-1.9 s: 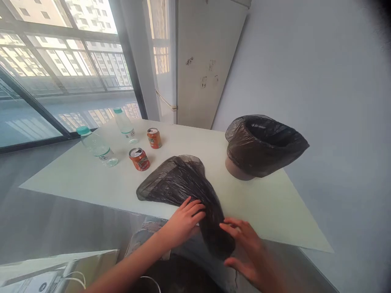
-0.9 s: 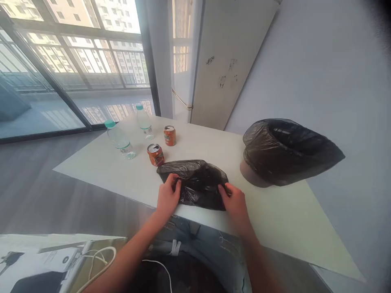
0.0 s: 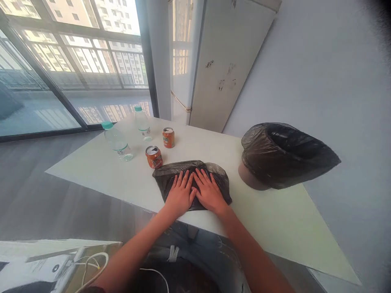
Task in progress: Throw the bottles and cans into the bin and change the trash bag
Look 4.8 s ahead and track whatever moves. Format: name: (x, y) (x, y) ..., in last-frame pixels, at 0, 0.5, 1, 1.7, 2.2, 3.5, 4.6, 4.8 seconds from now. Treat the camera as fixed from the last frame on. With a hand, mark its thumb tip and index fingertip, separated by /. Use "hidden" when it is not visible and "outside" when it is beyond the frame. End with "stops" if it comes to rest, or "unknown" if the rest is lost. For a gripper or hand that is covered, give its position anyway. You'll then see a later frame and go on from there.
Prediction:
empty black trash bag: (193, 184) (192, 185) (192, 186) (193, 196) (210, 201) (213, 195) stops
left hand: (194, 190)/(192, 175) (191, 192)/(192, 176) (170, 184)/(177, 181) (166, 222)/(173, 201) (191, 181)/(190, 184) (220, 204)/(229, 192) stops
right hand: (196, 188)/(193, 174) (195, 188)/(193, 175) (217, 183)/(210, 175) (210, 227)/(201, 226) (235, 204)/(233, 208) (223, 210)/(230, 198) stops

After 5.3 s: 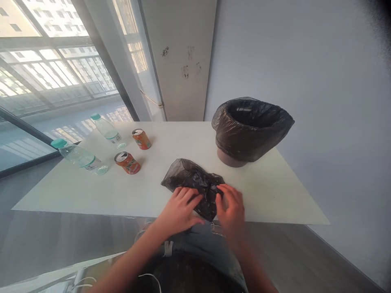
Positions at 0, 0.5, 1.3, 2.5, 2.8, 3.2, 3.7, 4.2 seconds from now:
empty black trash bag: (195, 186) (198, 195) (188, 187) (189, 182) stops
left hand: (206, 223)/(204, 198) (181, 213)/(190, 215) (178, 203)/(181, 194) (188, 187)/(188, 172) (189, 187)/(188, 172) (189, 187)/(188, 172) (189, 188)/(188, 172) (187, 189)/(185, 172)
right hand: (221, 195)/(218, 187) (215, 212)/(213, 192) (197, 191)/(194, 178) (188, 182)/(184, 171) stops

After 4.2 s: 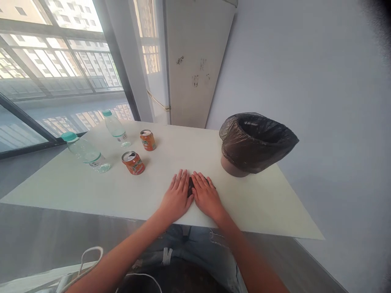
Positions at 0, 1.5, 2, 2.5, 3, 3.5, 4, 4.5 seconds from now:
empty black trash bag: (190, 187) (227, 193) (268, 205) (274, 205) stops
small brown bin: (242, 156) (242, 156) (242, 156) (239, 155) (192, 151) stops
translucent black bin liner: (257, 142) (257, 142) (257, 142) (252, 141) (195, 138) (198, 139) stops
clear bottle with teal cap: (86, 152) (86, 152) (86, 152) (86, 152) (86, 152) (86, 152) (27, 132) (204, 120)
left hand: (192, 194)/(191, 176) (172, 194)/(177, 195) (172, 197)/(178, 194) (174, 199)/(179, 195) (174, 198)/(180, 193) (91, 158)/(49, 160) (62, 122)/(2, 122) (211, 121)/(203, 110)
right hand: (195, 187)/(191, 175) (206, 197)/(204, 187) (259, 201)/(268, 185) (245, 145)/(254, 143) (182, 143)/(189, 136) (176, 193)/(185, 198) (164, 195)/(171, 195) (166, 196)/(172, 193)

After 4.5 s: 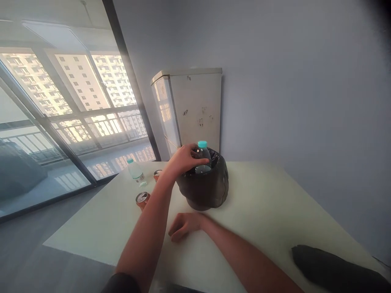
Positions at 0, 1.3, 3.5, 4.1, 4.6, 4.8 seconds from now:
clear bottle with teal cap: (203, 160) (207, 169) stops
clear bottle with teal cap: (136, 173) (127, 147) (202, 159) stops
orange soda can: (158, 175) (158, 175) (158, 158) (199, 166) (191, 171) (191, 171)
left hand: (207, 161)/(200, 152) (114, 145)/(114, 141) (154, 160)/(150, 152) (189, 169)/(193, 161) (154, 195)/(150, 177) (154, 192)/(155, 190)

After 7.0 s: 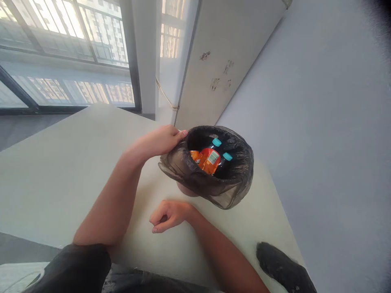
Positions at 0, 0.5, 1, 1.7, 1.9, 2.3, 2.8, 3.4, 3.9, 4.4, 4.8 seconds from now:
translucent black bin liner: (210, 169) (205, 164) (205, 167) (209, 160) (219, 155) (239, 144) (227, 161) (225, 160) (232, 167) (227, 162) (222, 162)
clear bottle with teal cap: (223, 164) (223, 164) (223, 164) (223, 164) (223, 164) (235, 153) (218, 170) hidden hidden hidden hidden
orange soda can: (210, 161) (210, 161) (210, 161) (210, 161) (210, 161) (212, 150) (200, 161) hidden hidden hidden hidden
left hand: (191, 136)/(172, 148) (176, 120)/(172, 120) (177, 138)/(159, 150) (171, 103)/(164, 96) (156, 94)/(154, 93) (140, 88)/(125, 58) (179, 144)/(183, 139) (194, 115)/(186, 114) (201, 106)/(195, 122) (200, 113)/(195, 136) (238, 145)/(234, 133)
right hand: (153, 243)/(167, 222) (161, 285)/(180, 276) (252, 186)/(260, 152) (243, 160)/(242, 168) (292, 149)/(281, 164) (371, 160)/(356, 158) (371, 158)/(349, 174) (330, 147)/(323, 143) (317, 148)/(283, 161) (280, 149)/(264, 162) (251, 145)/(247, 139)

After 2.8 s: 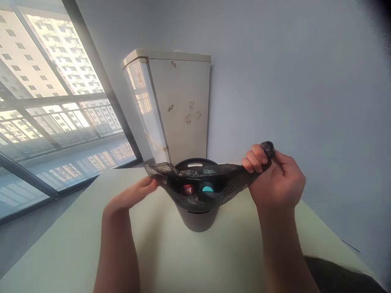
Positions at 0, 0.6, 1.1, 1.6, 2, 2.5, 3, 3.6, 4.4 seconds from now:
translucent black bin liner: (200, 184) (202, 183) (195, 192) (191, 188) (193, 188) (194, 184) (192, 185) (195, 186) (195, 182)
left hand: (161, 185)/(167, 179) (164, 161)/(162, 159) (157, 159)/(163, 167) (155, 165)/(163, 178) (192, 173)/(190, 164) (198, 181)/(201, 181) (198, 178)/(192, 177) (189, 174)/(191, 181) (169, 166)/(172, 165)
right hand: (273, 149)/(274, 163) (251, 150)/(251, 147) (230, 159)/(227, 172) (218, 165)/(219, 177) (205, 168)/(204, 163) (196, 181)/(199, 173) (202, 168)/(205, 174) (201, 176)/(203, 183) (217, 169)/(224, 183)

